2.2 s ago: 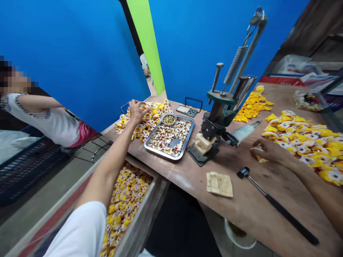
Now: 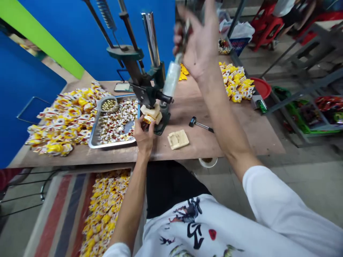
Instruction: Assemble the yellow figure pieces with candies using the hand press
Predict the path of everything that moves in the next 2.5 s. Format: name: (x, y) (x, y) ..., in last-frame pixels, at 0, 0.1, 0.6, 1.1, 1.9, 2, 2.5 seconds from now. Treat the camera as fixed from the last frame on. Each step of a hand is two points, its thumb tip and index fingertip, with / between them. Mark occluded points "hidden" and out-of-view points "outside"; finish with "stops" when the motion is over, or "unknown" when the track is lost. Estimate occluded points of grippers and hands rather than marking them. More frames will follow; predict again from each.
yellow and white toy figure: (148, 119) (144, 122) (179, 138) (176, 139) (175, 141) (176, 142) (177, 140)
left hand: (153, 121)/(145, 118) (151, 125)/(140, 124) (173, 133)/(165, 139) (127, 126)/(126, 128) (165, 138)/(163, 133) (170, 139)/(166, 131) (173, 133)/(168, 129)

